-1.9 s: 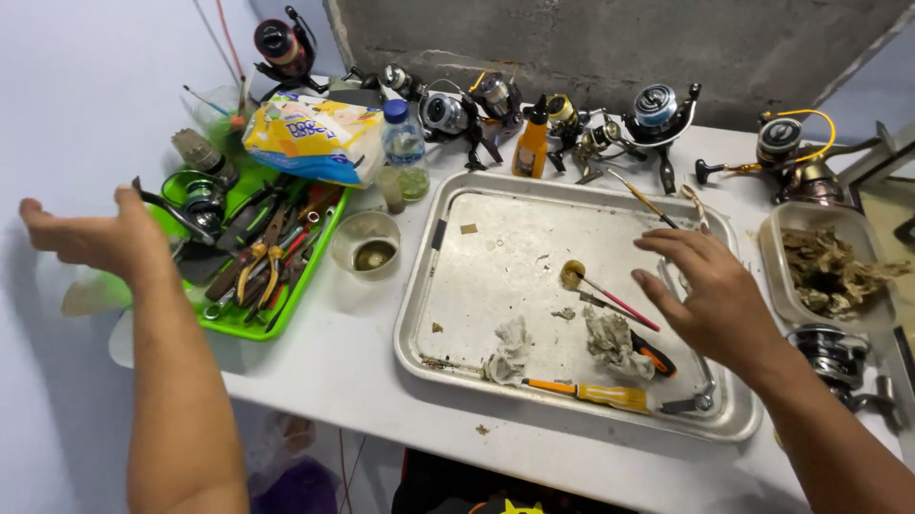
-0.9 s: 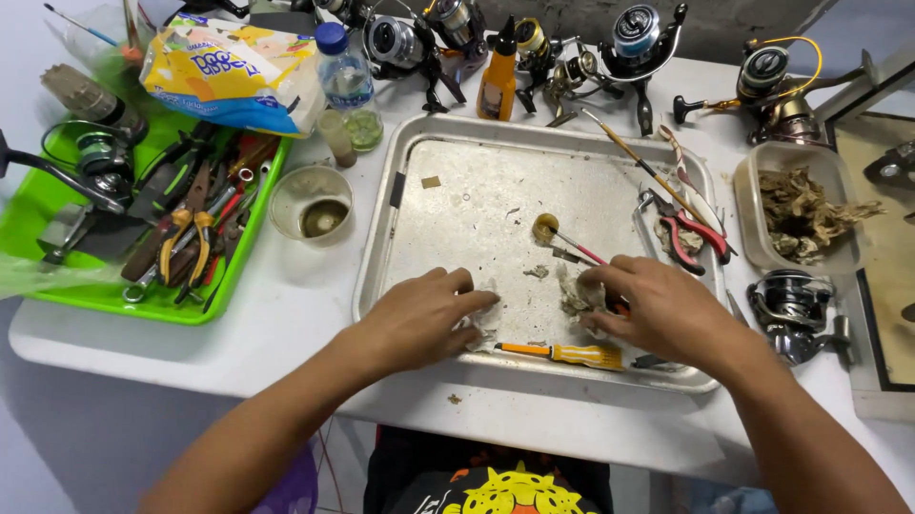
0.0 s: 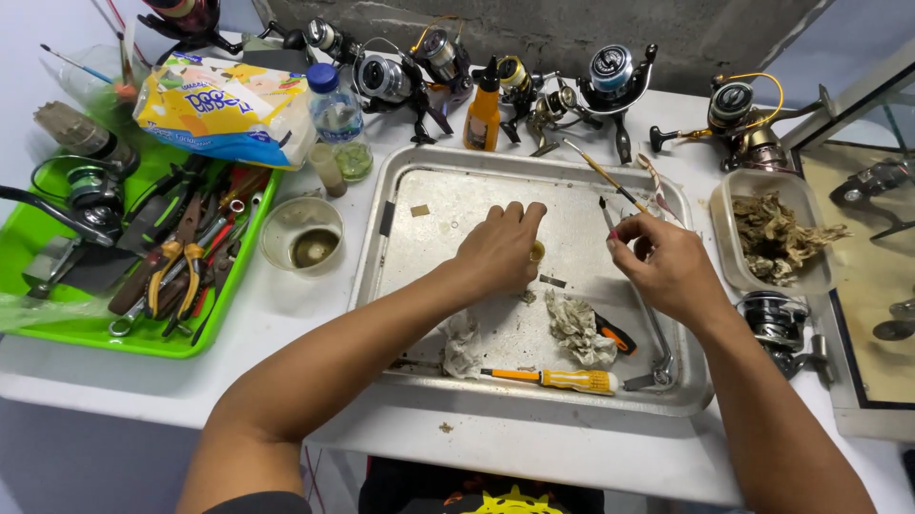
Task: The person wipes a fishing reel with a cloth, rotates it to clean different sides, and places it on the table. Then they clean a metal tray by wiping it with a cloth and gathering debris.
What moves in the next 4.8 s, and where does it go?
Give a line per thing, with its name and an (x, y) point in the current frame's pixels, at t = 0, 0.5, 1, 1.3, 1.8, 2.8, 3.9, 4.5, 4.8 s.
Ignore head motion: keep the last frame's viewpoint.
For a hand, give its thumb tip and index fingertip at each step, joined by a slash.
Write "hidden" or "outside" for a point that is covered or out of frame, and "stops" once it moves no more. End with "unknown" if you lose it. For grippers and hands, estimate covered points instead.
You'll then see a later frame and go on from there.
small yellow grease cup: (536, 251) (501, 263) (270, 336) stops
small pink brush: (610, 224) (616, 227) (301, 300) (273, 322) (280, 337) hidden hidden hidden hidden
left hand: (527, 261)/(537, 216) (494, 280)/(509, 225) (280, 348)/(240, 317) (278, 347)/(230, 331) (282, 351)/(227, 325) (402, 296)/(391, 297) (437, 223)/(435, 226) (435, 219)/(429, 234) (430, 216)/(426, 234)
right hand: (605, 244)/(614, 241) (619, 252)/(618, 243) (323, 285)/(317, 290) (300, 298)/(309, 305) (296, 322)/(315, 314) (552, 279)/(555, 269) (618, 248)/(624, 255) stops

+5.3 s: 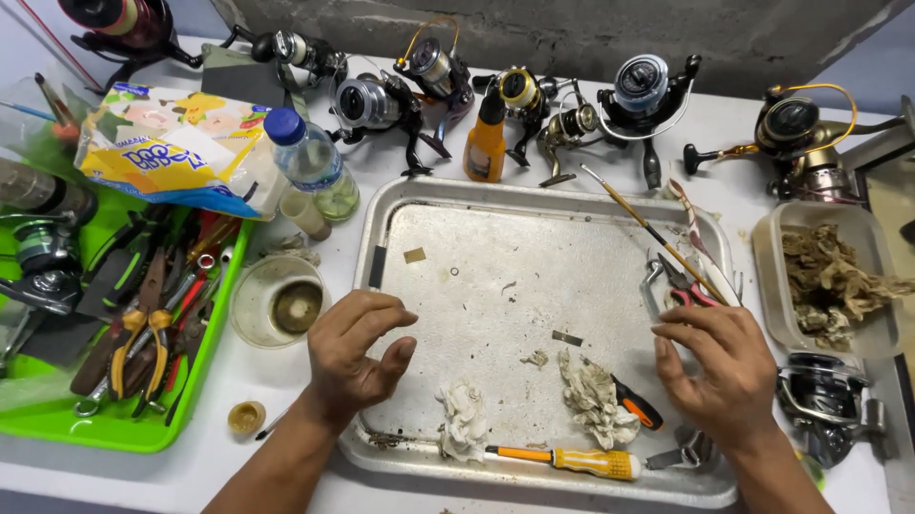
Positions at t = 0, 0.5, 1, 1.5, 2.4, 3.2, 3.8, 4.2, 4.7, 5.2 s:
crumpled white tissue: (462, 421) (462, 421) (462, 421) (462, 421) (461, 435) (439, 353) (490, 380) (527, 400) (482, 413) (154, 374)
large stained tissue: (595, 400) (595, 400) (595, 400) (595, 400) (593, 403) (610, 279) (573, 291) stops
black and orange screwdriver: (636, 405) (636, 405) (636, 405) (636, 405) (636, 405) (636, 405) (620, 381) (581, 371) (522, 410) (198, 361)
left hand: (414, 339)/(413, 322) (405, 343)/(407, 321) (405, 344)/(406, 316) (399, 343)/(407, 317) (459, 445)/(483, 414) (418, 350)/(456, 338) (548, 418)/(546, 397) (574, 417)/(574, 367) (536, 418)/(524, 402) (197, 347)/(175, 354)
right hand: (655, 336)/(658, 332) (654, 333)/(653, 332) (653, 334)/(654, 332) (652, 337)/(650, 336) (613, 446)/(592, 393) (635, 283)/(619, 261) (627, 409)/(624, 378) (573, 398)/(582, 368) (582, 427)/(588, 391) (649, 389)/(657, 369)

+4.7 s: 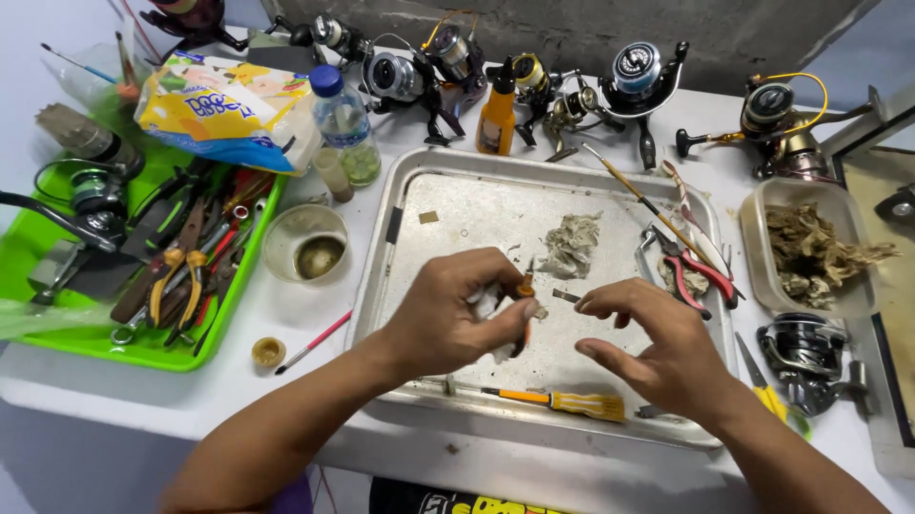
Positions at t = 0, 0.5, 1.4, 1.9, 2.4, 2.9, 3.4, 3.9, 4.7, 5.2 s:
crumpled white tissue: (489, 304) (195, 287) (196, 243) hidden hidden hidden hidden hidden hidden (433, 203)
large stained tissue: (570, 246) (570, 246) (570, 246) (570, 246) (570, 246) (570, 246) (570, 246) (570, 246) (571, 266) (454, 208)
black and orange screwdriver: (523, 307) (234, 278) (229, 260) (218, 269) stops
yellow screwdriver: (565, 401) (565, 401) (565, 401) (570, 404) (591, 404) (593, 449) (567, 484) (543, 472) stops
red-handled pliers: (691, 270) (691, 270) (691, 270) (679, 264) (684, 262) (686, 275) (713, 296) (766, 372) (747, 370) (747, 370)
long steel wrench: (643, 263) (643, 263) (643, 263) (643, 263) (690, 316) (706, 285) (749, 309) (800, 393) (786, 374) (791, 417)
left hand: (536, 307)/(526, 301) (235, 265)/(213, 273) (234, 230)/(209, 239) (525, 400)/(518, 389) (581, 399)/(565, 389) (576, 453)/(568, 433) (549, 488)/(544, 471) (554, 345)/(538, 330) (570, 241)/(568, 248) (437, 189)/(441, 177)
right hand: (577, 343)/(583, 311) (637, 312)/(644, 295) (656, 324)/(661, 297) (656, 302)/(679, 304) (670, 303)/(682, 308) (664, 316)/(707, 309) (712, 336)/(731, 345) (750, 406)/(774, 433) (771, 380)/(802, 366) (759, 337)/(775, 319)

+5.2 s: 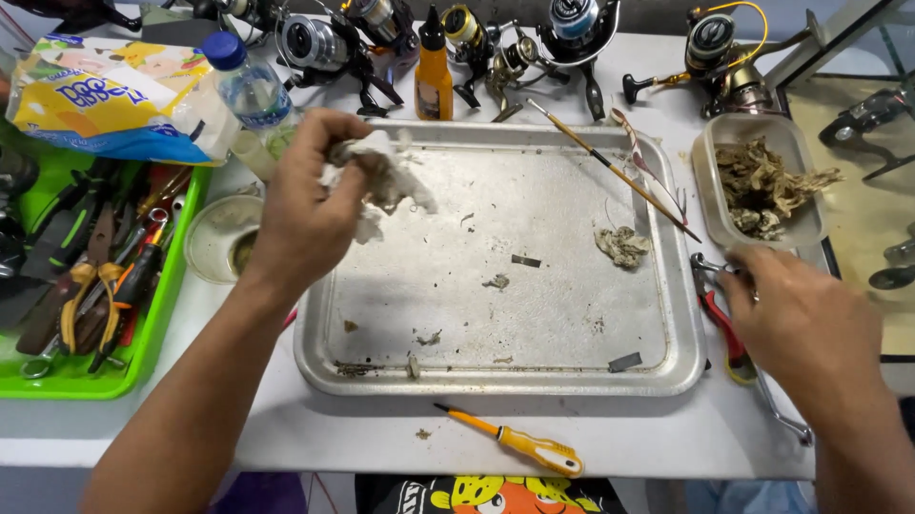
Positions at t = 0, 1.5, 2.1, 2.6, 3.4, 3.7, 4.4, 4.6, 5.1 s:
crumpled white tissue: (365, 174) (357, 211) (350, 207) (342, 204) (343, 204) (326, 212) (311, 209) (331, 215) (387, 210)
large stained tissue: (389, 177) (380, 216) (373, 213) (367, 211) (366, 210) (345, 223) (327, 234) (343, 241) (380, 226)
small dirty tissue wad: (622, 246) (546, 240) (494, 209) (418, 298) (390, 345) (393, 197) (342, 286) (339, 333) (418, 284)
long steel wrench: (758, 357) (712, 298) stops
metal tray: (499, 257) (499, 257) (499, 257) (499, 257) (499, 257) (499, 257) (507, 268) (506, 286) (497, 272)
small brown square scrap: (375, 195) (375, 195) (375, 195) (375, 195) (375, 195) (375, 195) (345, 306) (338, 354) (344, 317)
left hand: (368, 158)/(370, 144) (357, 202)/(354, 187) (349, 199)/(347, 185) (342, 194)/(341, 182) (343, 192)/(337, 182) (318, 202)/(314, 184) (283, 198)/(293, 169) (306, 209)/(318, 179) (373, 192)/(388, 173)
right hand: (723, 278)/(737, 257) (565, 250)/(565, 245) (517, 219)/(510, 212) (435, 321)/(433, 319) (414, 363)/(397, 359) (416, 202)/(409, 197) (375, 301)/(368, 305) (366, 332)/(369, 336) (445, 283)/(440, 286)

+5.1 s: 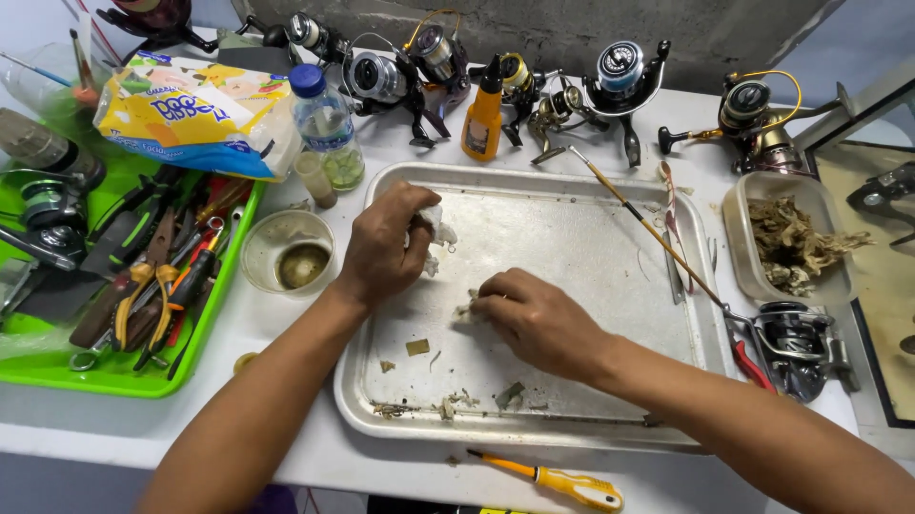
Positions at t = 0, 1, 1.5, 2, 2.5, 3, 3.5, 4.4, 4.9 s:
crumpled white tissue: (433, 236) (432, 224) (431, 214) (425, 215) (426, 220) (419, 211) (409, 206) stops
large stained tissue: (426, 250) (424, 245) (434, 226) (428, 235) (427, 239) (420, 232) (411, 225) stops
small dirty tissue wad: (470, 308) (451, 199) (572, 273) (607, 326) (546, 298) (426, 313) (422, 311) (414, 307) (449, 329)
left hand: (421, 217)/(438, 201) (411, 202)/(430, 187) (416, 198)/(431, 184) (409, 195)/(424, 182) (410, 196)/(423, 182) (396, 193)/(413, 174) (380, 188)/(392, 161) (377, 187)/(385, 156) (383, 187)/(391, 159)
right hand: (482, 309)/(476, 312) (462, 193)/(462, 198) (594, 281)/(587, 285) (626, 339)/(614, 332) (554, 314)/(552, 310) (439, 328)/(431, 326) (407, 328)/(396, 335) (432, 304)/(425, 304) (467, 335)/(462, 334)

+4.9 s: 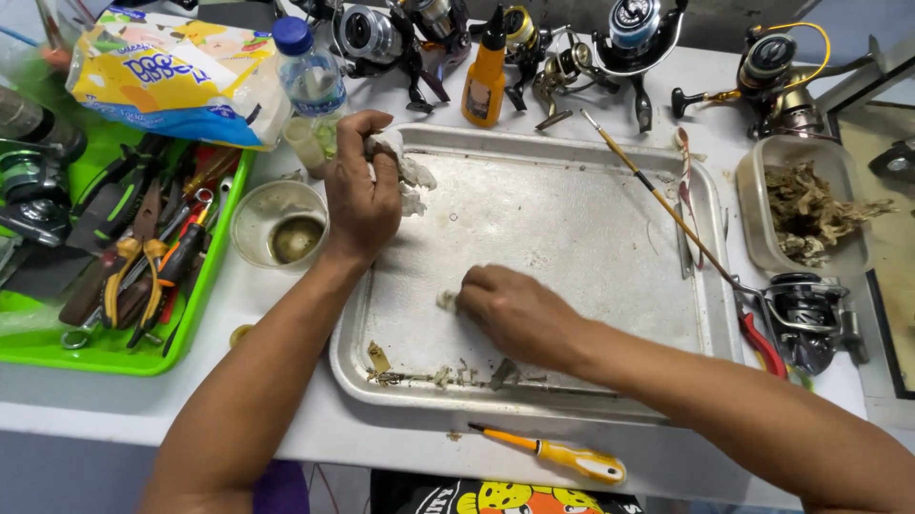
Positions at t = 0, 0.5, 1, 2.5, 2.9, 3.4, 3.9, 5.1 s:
small dirty tissue wad: (449, 301) (488, 343) (540, 355) (555, 377) (557, 211) (532, 216) (442, 365) (528, 327)
right hand: (467, 308)/(462, 307) (507, 353)/(504, 352) (548, 370)/(543, 368) (568, 389)/(554, 385) (574, 224)/(568, 216) (556, 230)/(545, 225) (471, 367)/(455, 366) (553, 332)/(536, 328)

